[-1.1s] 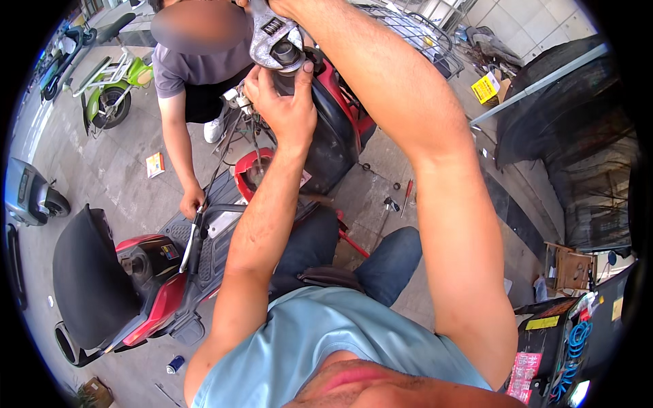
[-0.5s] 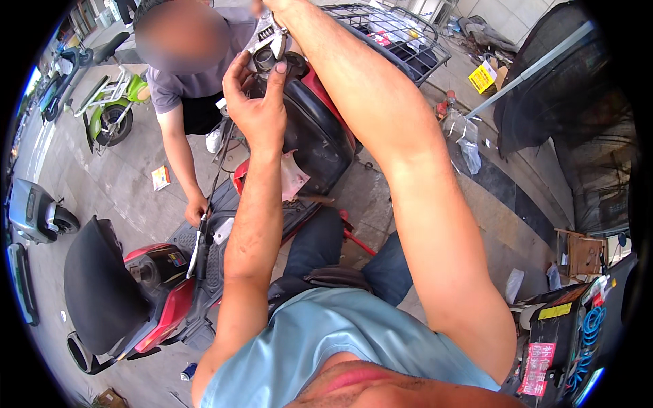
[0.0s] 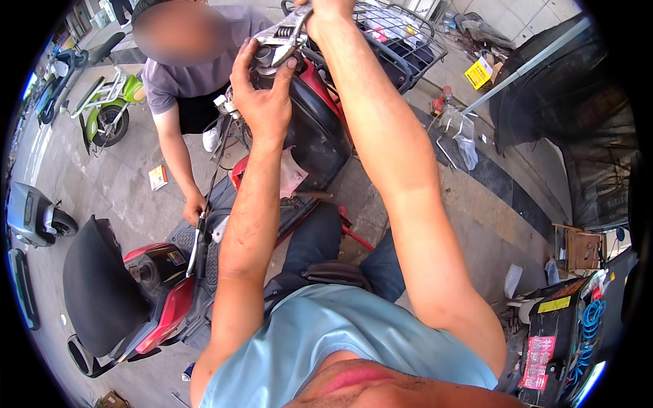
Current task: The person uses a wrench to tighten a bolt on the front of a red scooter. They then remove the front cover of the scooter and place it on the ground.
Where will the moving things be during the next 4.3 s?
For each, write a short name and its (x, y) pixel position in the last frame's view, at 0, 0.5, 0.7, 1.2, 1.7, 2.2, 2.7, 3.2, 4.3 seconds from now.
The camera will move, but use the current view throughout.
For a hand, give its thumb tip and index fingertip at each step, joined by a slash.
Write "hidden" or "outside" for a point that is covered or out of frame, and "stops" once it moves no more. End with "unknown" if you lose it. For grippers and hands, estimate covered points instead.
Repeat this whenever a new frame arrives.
large silver adjustable wrench: (293, 27) (358, 62) (351, 90) (379, 81) (352, 17) (362, 25) (479, 31) (292, 57) hidden
left hand: (293, 62)/(253, 45) (288, 73)/(260, 58) (287, 74)/(259, 58) (294, 66)/(259, 59) (298, 63)/(261, 57) (296, 64)/(262, 55) (268, 67)/(262, 50) (270, 76)/(274, 23) (430, 34)/(398, 10)
right hand: outside (394, 52)/(395, 47) (369, 98)/(385, 85) (414, 94)/(425, 82) (394, 0)/outside (404, 11)/(395, 7) (435, 11)/(425, 6) (411, 23)/(403, 20) (386, 138)/(387, 133)

